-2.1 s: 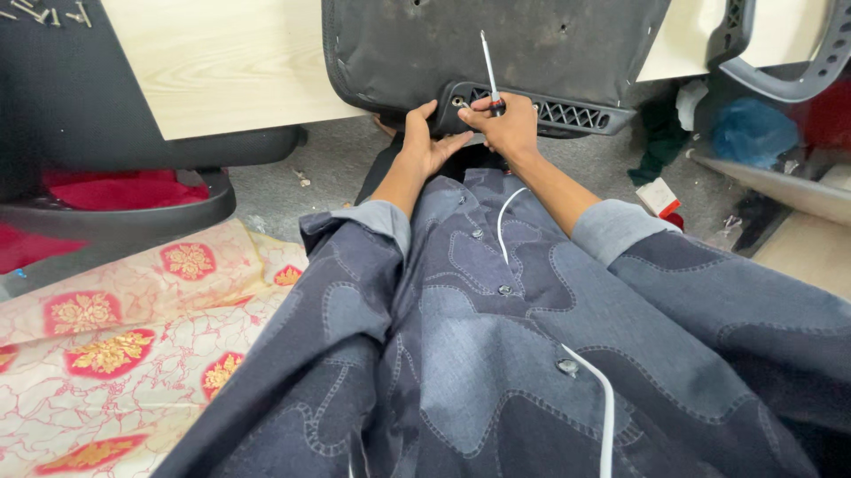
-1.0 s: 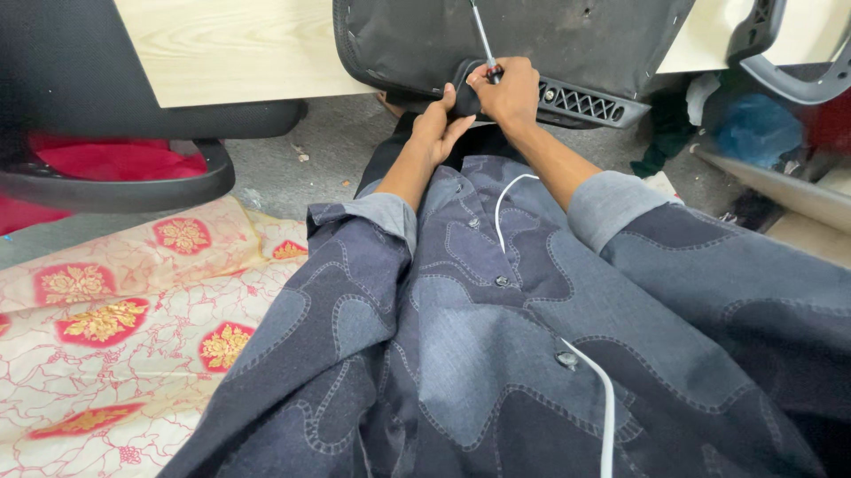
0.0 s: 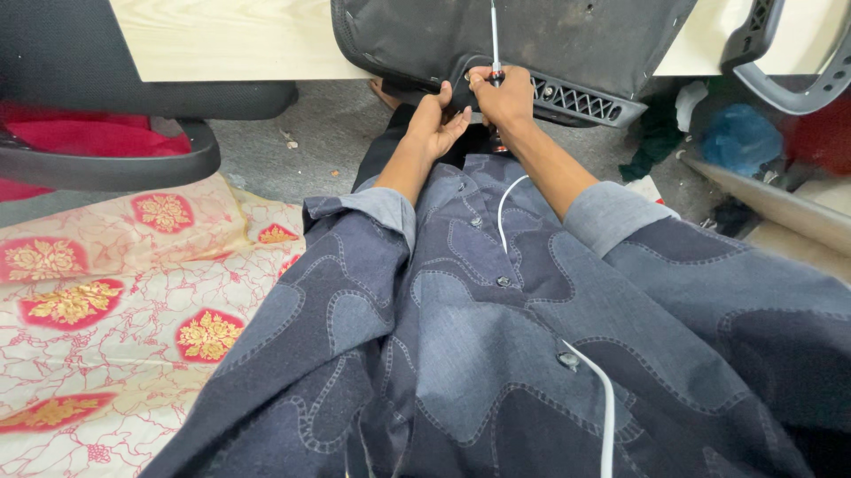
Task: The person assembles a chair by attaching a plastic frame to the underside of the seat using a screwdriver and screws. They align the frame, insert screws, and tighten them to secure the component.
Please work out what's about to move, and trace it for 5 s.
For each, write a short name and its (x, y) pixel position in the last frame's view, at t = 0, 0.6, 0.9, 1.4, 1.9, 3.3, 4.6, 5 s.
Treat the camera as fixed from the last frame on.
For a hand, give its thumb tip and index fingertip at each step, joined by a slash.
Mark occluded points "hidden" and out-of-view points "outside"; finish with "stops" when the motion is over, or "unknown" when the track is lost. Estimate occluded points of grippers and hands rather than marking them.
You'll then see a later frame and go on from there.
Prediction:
dark-handled screwdriver: (497, 74) (521, 74) (547, 85) (510, 79) (496, 70) (504, 63) (475, 129) (470, 119)
black plastic lattice armrest frame: (545, 94) (553, 101) (548, 90) (550, 94) (544, 93) (548, 96) (522, 94) (522, 92)
small silver screw: (468, 78) (490, 74) (517, 80) (479, 86) hidden hidden hidden hidden
left hand: (447, 83)/(456, 92) (448, 82)/(459, 93) (449, 76)/(460, 91) (448, 77)/(458, 93) (445, 79)/(455, 92) (449, 78)/(458, 93) (456, 78)/(469, 74) (460, 83)/(468, 78)
right hand: (475, 74)/(474, 76) (497, 72)/(495, 71) (523, 78)/(520, 79) (487, 80)/(482, 76) (472, 72)/(472, 68) (475, 71)/(491, 75) (456, 95)/(456, 111) (452, 86)/(452, 101)

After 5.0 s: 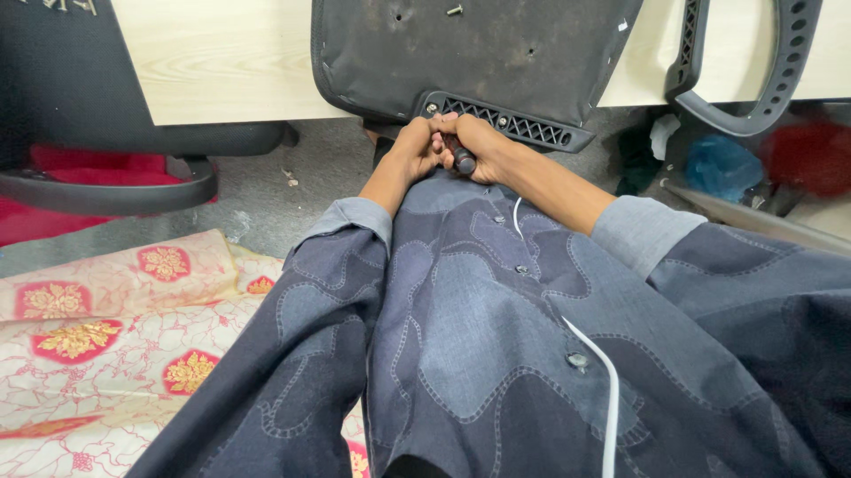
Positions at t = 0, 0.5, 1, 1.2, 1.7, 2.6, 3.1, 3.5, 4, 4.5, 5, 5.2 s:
dark-handled screwdriver: (455, 149) (457, 149) (457, 148) (457, 143) (474, 149) (484, 147) (429, 137) (430, 131) (411, 120) (415, 111) (419, 117) (412, 128)
black plastic lattice armrest frame: (504, 125) (506, 126) (508, 128) (509, 129) (527, 132) (552, 136) (526, 138) (513, 128) (508, 127) (502, 132) stops
left hand: (447, 120)/(455, 115) (440, 119)/(457, 118) (442, 117)/(453, 120) (440, 119)/(449, 126) (445, 130)/(457, 133) (469, 154)/(488, 123) (415, 153)/(435, 135) (418, 140)/(431, 123) (427, 114)/(406, 107) (418, 115)/(416, 104) (417, 122)/(417, 107) (414, 132)/(426, 103)
right hand: (437, 121)/(437, 133) (440, 122)/(439, 135) (437, 121)/(435, 138) (439, 138)/(450, 155) (470, 131)/(469, 150) (490, 133)/(484, 157) (463, 126)/(458, 127) (419, 141)/(411, 121) (423, 126)/(425, 109) (470, 118)/(473, 105) (454, 125)/(454, 123) (423, 116)/(415, 142)

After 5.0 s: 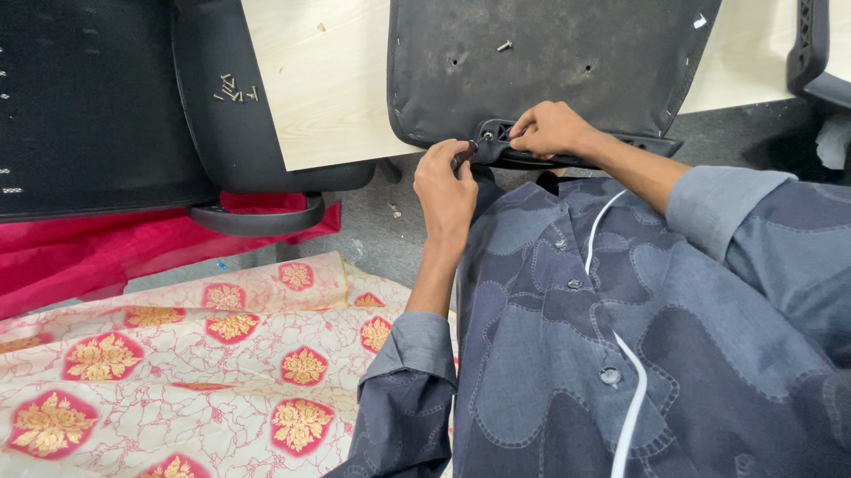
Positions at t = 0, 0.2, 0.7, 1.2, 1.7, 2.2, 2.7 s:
dark-handled screwdriver: (465, 153) (468, 158) (461, 155) (466, 166) stops
left hand: (465, 157)/(462, 144) (463, 166)/(470, 139) (476, 150)/(453, 138) (472, 163)/(468, 144) (469, 160)/(456, 153) (481, 166)/(469, 148) (475, 173)/(469, 151)
right hand: (515, 144)/(517, 140) (482, 141)/(479, 165) (475, 137)/(467, 148) (470, 138)/(464, 155) (473, 147)/(465, 165) (476, 142)/(472, 155) (472, 145)/(471, 162)

